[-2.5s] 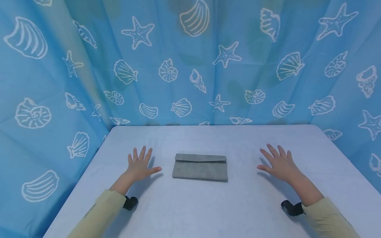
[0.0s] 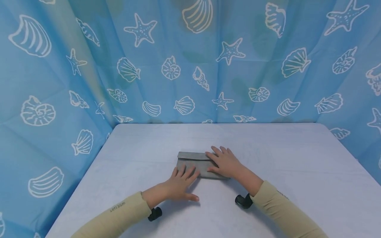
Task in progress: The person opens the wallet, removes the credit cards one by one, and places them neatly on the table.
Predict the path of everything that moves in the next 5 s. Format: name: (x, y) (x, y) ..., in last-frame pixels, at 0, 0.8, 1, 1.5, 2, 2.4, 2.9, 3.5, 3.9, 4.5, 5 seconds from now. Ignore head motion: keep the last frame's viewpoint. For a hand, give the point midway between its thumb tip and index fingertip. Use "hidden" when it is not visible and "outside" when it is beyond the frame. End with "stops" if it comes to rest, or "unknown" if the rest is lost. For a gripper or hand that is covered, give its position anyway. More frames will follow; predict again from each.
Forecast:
right hand: (209, 159) (206, 161) (205, 161) (203, 157) (203, 155) (206, 149) (222, 145) (223, 147) (224, 148) stops

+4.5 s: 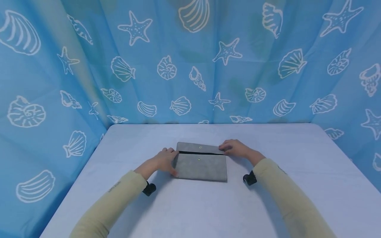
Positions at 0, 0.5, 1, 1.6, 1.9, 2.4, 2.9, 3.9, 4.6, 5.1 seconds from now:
gray wallet: (201, 163) (200, 163) (200, 164) (201, 167) (202, 171) (202, 176) stops
left hand: (183, 161) (178, 154) (176, 163) (174, 182) (175, 193) (176, 205) (178, 205) (180, 180) unknown
right hand: (223, 149) (223, 149) (223, 150) (222, 149) (222, 149) (222, 149) (223, 149) (223, 149) (223, 157) (226, 163)

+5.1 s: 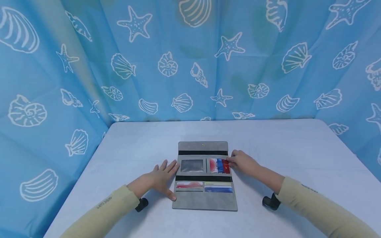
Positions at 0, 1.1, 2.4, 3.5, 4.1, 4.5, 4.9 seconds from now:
red VIP card: (227, 167) (228, 166) (233, 168) (238, 168) (242, 169) (245, 166) (246, 160)
right hand: (229, 161) (229, 163) (237, 162) (247, 163) (251, 163) (254, 160) (255, 155)

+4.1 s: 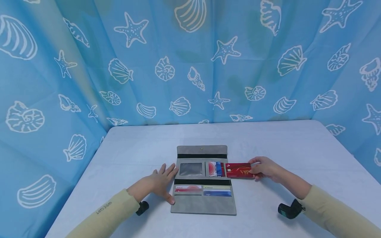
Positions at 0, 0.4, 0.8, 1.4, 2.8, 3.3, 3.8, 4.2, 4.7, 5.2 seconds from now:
red VIP card: (240, 171) (243, 169) (244, 162) (245, 149) (240, 132) (239, 132) (239, 133) (238, 135) (239, 138) (239, 140)
right hand: (249, 165) (252, 162) (253, 157) (254, 142) (251, 127) (250, 126) (250, 129) (250, 131) (250, 133) (248, 137)

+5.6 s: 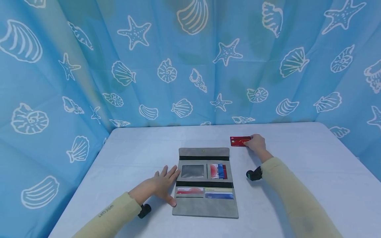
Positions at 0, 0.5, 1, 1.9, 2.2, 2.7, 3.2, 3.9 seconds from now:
right hand: (249, 140) (250, 140) (250, 140) (243, 150) (236, 156) (230, 163) (225, 166) (225, 167)

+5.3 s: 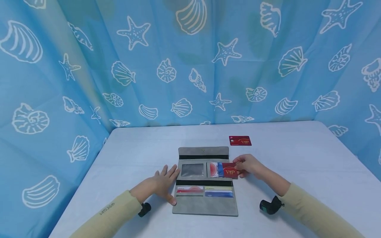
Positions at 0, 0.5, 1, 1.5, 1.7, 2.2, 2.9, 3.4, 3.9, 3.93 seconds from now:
red VIP card: (230, 171) (233, 170) (236, 170) (240, 168) (242, 167) (248, 160) (255, 147) (258, 136) (261, 132) (261, 132)
right hand: (234, 163) (238, 165) (243, 164) (248, 162) (251, 161) (256, 154) (263, 140) (268, 131) (271, 127) (271, 127)

